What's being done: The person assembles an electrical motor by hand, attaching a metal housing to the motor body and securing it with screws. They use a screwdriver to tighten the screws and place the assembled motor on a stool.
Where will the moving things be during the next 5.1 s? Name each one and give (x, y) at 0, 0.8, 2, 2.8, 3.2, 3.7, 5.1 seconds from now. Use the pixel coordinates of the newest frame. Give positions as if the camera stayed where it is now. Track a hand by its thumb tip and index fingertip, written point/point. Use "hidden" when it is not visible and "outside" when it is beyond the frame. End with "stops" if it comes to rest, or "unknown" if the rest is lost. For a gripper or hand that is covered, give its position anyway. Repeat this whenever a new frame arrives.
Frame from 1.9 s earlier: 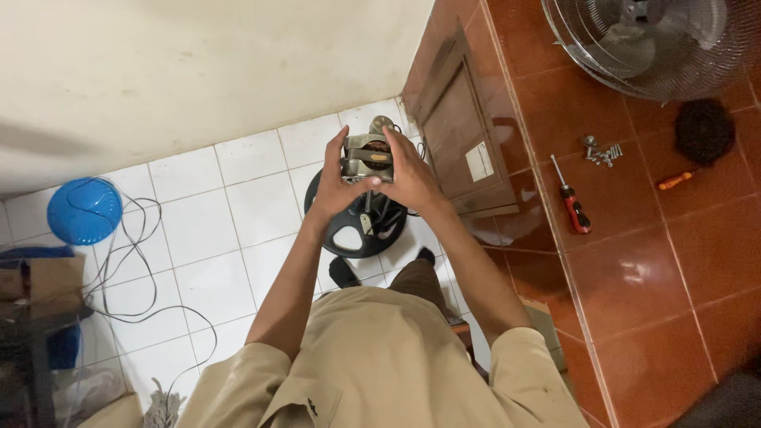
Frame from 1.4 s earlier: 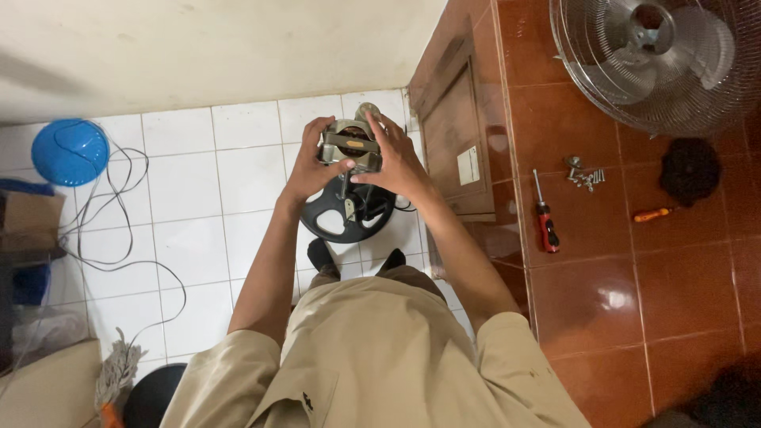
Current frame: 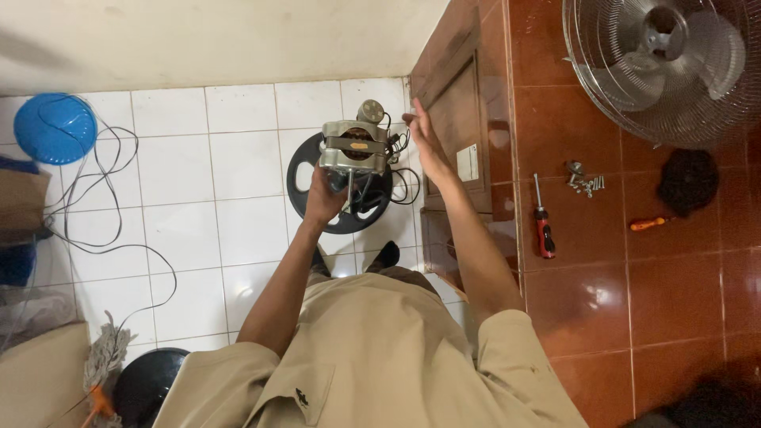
left hand: (354, 188)/(330, 156) (348, 176)/(350, 168) (362, 167)/(353, 160) (340, 144)/(346, 141) (357, 141)/(359, 136) (357, 138)/(363, 134) (363, 141)/(369, 133)
right hand: (415, 124)/(415, 103) (374, 174)/(377, 167) (376, 178)/(376, 179) (372, 178)/(374, 180) (377, 177)/(378, 180) (363, 159)/(367, 147) (352, 174)/(357, 161)

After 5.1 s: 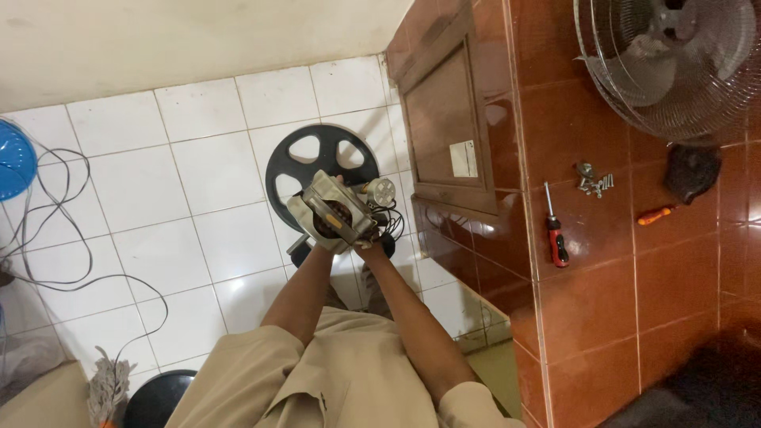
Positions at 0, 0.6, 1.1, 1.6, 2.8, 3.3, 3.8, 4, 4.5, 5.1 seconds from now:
fan motor on stand: (331, 213) (323, 198) (331, 214) (329, 214) (316, 214) (325, 203) (325, 198) (320, 198) (314, 209) (294, 242)
left hand: (349, 194)/(354, 182) (325, 183)/(342, 174) (324, 253)/(300, 231) (373, 258)/(313, 244) (353, 272)/(305, 258) (338, 275)/(322, 258) (313, 269)/(298, 253) (303, 266)/(286, 252) (314, 281)/(299, 271) (350, 284)/(354, 276)
right hand: (342, 227)/(344, 212) (343, 230)/(352, 204) (380, 240)/(388, 205) (369, 258)/(374, 234) (361, 265)/(363, 248) (370, 255)/(365, 247) (354, 263)/(355, 249) (343, 265)/(348, 250) (348, 274)/(349, 260) (359, 278)/(357, 262)

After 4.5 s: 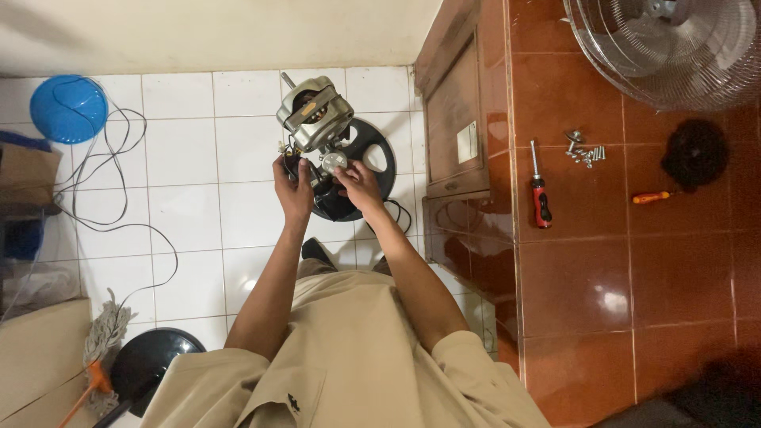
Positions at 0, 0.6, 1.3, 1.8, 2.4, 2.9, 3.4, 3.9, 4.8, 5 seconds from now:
fan motor on stand: (315, 114) (301, 139) stops
round metal knob: (573, 137) (573, 137) (573, 137) (573, 137) (573, 137) (573, 137) (581, 160) (581, 168) (449, 165) (413, 168)
metal bolt: hidden hidden hidden hidden (578, 166) (578, 166) (581, 170) (583, 178) (459, 165) (424, 165)
left hand: (303, 161)/(292, 156) (337, 184)/(343, 184) (413, 211)/(416, 209) (490, 192)/(487, 192) (592, 180)/(588, 175) (619, 161)/(620, 150) (617, 163)/(620, 150) (627, 167)/(625, 159) (474, 163)/(482, 160) (434, 169)/(443, 163)
right hand: (336, 170)/(339, 164) (346, 178)/(347, 171) (422, 209)/(422, 201) (503, 191)/(502, 183) (613, 180)/(613, 174) (626, 168)/(628, 165) (627, 168)/(626, 171) (628, 177)/(627, 178) (487, 177)/(490, 173) (440, 176)/(439, 174)

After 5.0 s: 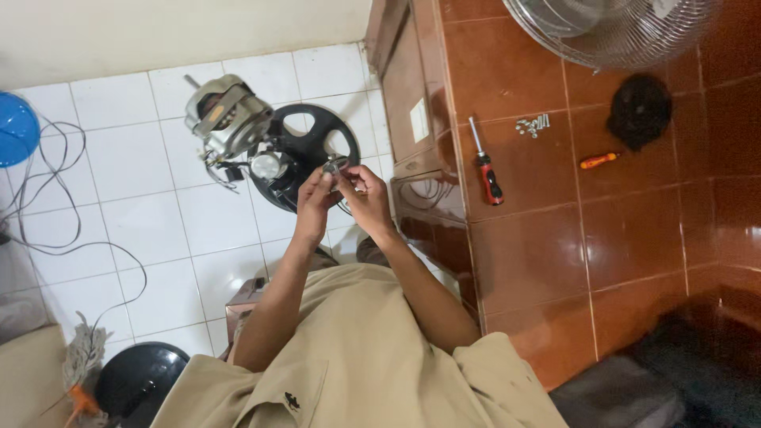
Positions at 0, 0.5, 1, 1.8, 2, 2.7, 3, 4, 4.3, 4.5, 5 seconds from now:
round metal knob: (331, 170) (277, 183) (266, 176) (280, 161) (277, 162) (287, 152) (282, 152) (276, 151) (274, 154) (274, 157) (273, 163)
left hand: (326, 175)/(340, 166) (259, 193)/(260, 177) (242, 183)/(243, 172) (259, 169)/(249, 148) (258, 169)/(245, 150) (249, 153)/(250, 158) (236, 147)/(247, 161) (245, 151)/(244, 143) (244, 155)/(227, 138) (246, 156)/(232, 136) (241, 159)/(241, 152)
right hand: (339, 180)/(341, 177) (266, 196)/(266, 193) (249, 174)/(254, 174) (256, 146)/(273, 151) (255, 147)/(271, 152) (264, 135)/(271, 146) (259, 138)/(265, 147) (262, 146)/(258, 150) (261, 153)/(257, 158) (261, 155)/(251, 161) (262, 154)/(262, 163)

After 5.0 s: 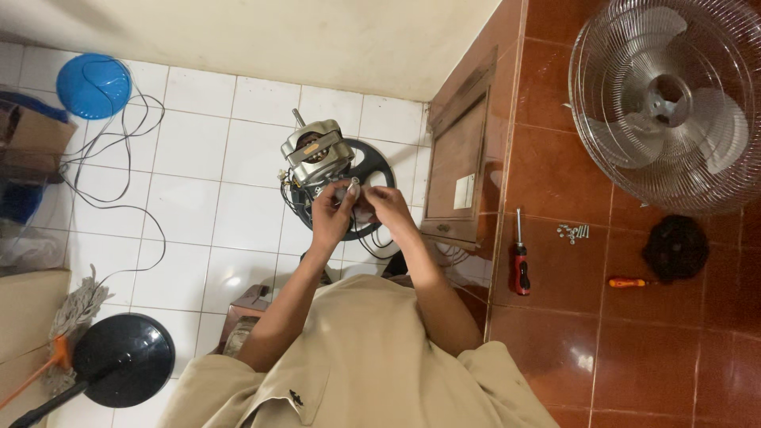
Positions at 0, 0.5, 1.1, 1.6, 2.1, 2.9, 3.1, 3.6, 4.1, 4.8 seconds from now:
metal bolt: hidden hidden (374, 188) (370, 188) (368, 188) (362, 194) stops
left hand: (353, 191)/(353, 184) (359, 197)/(360, 187) (364, 200)/(357, 175) (355, 193)/(351, 183) (354, 191)/(357, 189) (344, 190)/(354, 207) stops
right hand: (366, 189)/(360, 195) (366, 180)/(367, 194) (381, 181)/(374, 178) (379, 185)/(373, 182) (377, 188)/(371, 180) (371, 182)/(368, 186) (365, 186)/(369, 199) (370, 182)/(369, 199) (369, 185)/(368, 186) (374, 185)/(369, 202)

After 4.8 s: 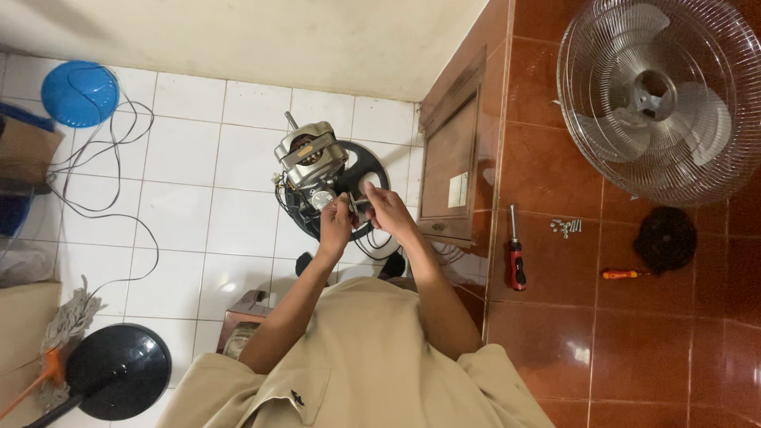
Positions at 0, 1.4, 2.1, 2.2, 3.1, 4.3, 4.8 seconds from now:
round metal knob: (352, 203) (365, 199) (369, 197) (368, 197) (370, 196) (366, 200) (374, 199)
left hand: (343, 193)/(353, 211) (354, 197)/(363, 203) (367, 209)/(364, 193) (366, 207)/(363, 191) (364, 209)/(360, 186) (350, 204)/(362, 201) (359, 208)/(365, 206)
right hand: (369, 188)/(365, 205) (378, 184)/(372, 194) (383, 183)/(375, 195) (384, 184)/(374, 195) (361, 207)/(364, 185) (361, 205)/(370, 191) (361, 208)/(378, 191)

